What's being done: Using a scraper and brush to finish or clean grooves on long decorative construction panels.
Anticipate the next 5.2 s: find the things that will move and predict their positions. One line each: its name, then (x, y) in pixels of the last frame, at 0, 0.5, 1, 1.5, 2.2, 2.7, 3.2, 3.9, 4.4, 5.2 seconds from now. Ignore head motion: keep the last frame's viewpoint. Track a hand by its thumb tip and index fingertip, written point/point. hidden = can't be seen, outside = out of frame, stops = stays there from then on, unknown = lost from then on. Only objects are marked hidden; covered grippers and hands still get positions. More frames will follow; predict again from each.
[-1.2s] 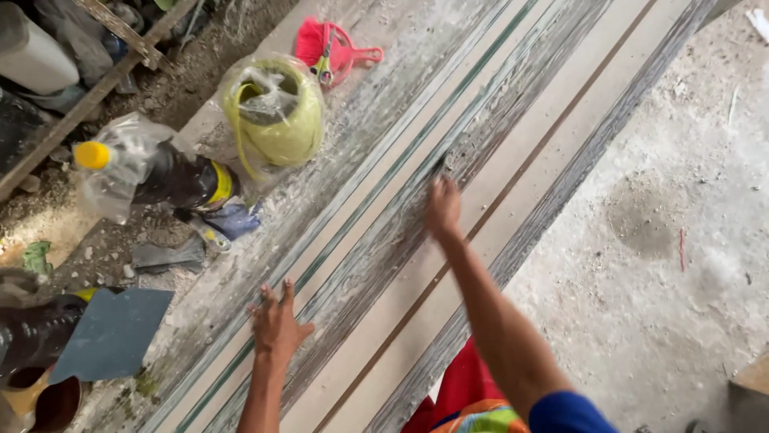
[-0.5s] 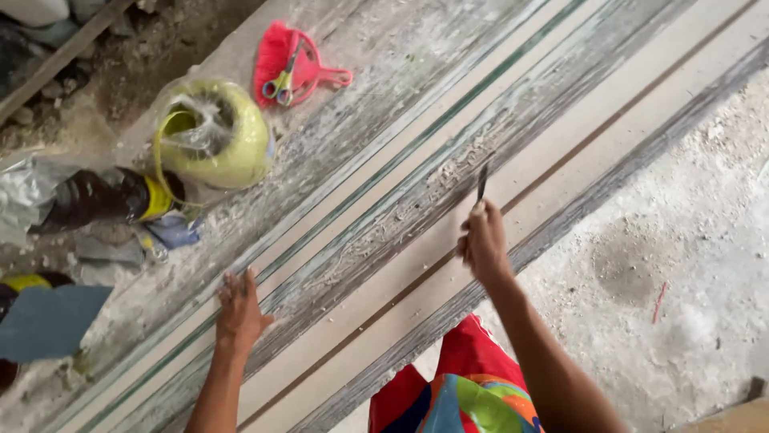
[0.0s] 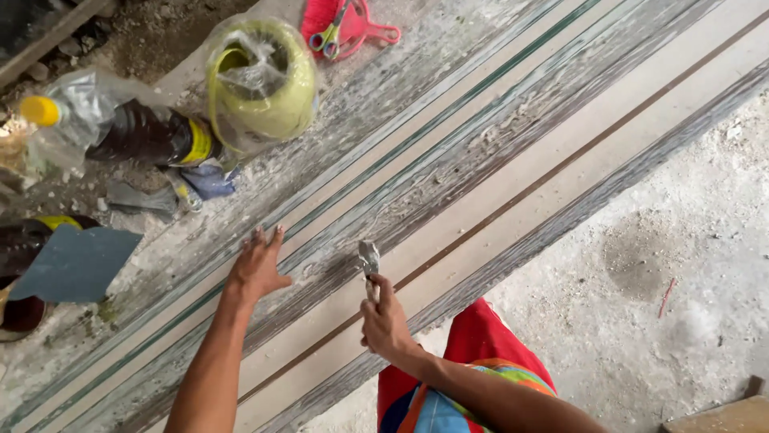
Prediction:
small metal scraper: (370, 267) (267, 306) (328, 251) (388, 211) (484, 142) (343, 249) (372, 230) (518, 116) (568, 77) (456, 165)
left hand: (288, 280)/(277, 225) (266, 279)/(270, 222) (264, 282)/(268, 223) (259, 275)/(270, 219) (257, 274)/(268, 216) (258, 277)/(269, 219) (261, 277)/(270, 219) (260, 279)/(269, 223) (256, 271)/(268, 217) (252, 274)/(267, 223)
right hand: (364, 299)/(368, 275) (238, 328)/(258, 309) (301, 262)/(307, 253) (382, 224)/(370, 220) (470, 160)/(478, 154) (336, 260)/(356, 246) (366, 232)/(375, 230) (508, 133)/(509, 131) (531, 120)/(533, 118) (448, 184)/(469, 160)

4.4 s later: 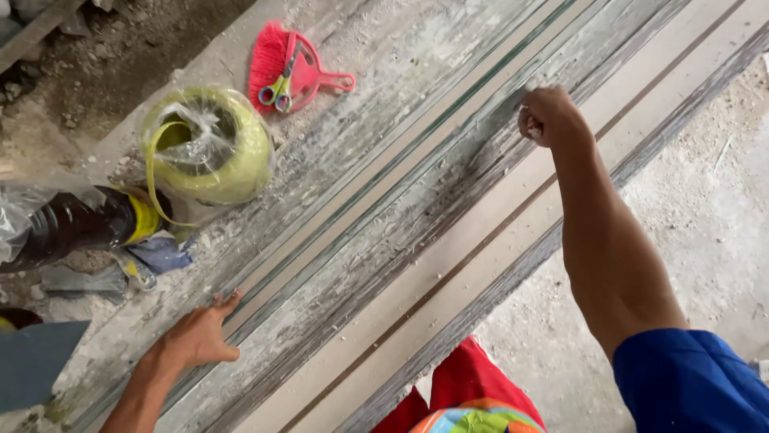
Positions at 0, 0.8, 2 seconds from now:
small metal scraper: (526, 108) (426, 209) (469, 179)
right hand: (495, 151)/(497, 149) (421, 228)/(439, 204) (456, 195)/(462, 186)

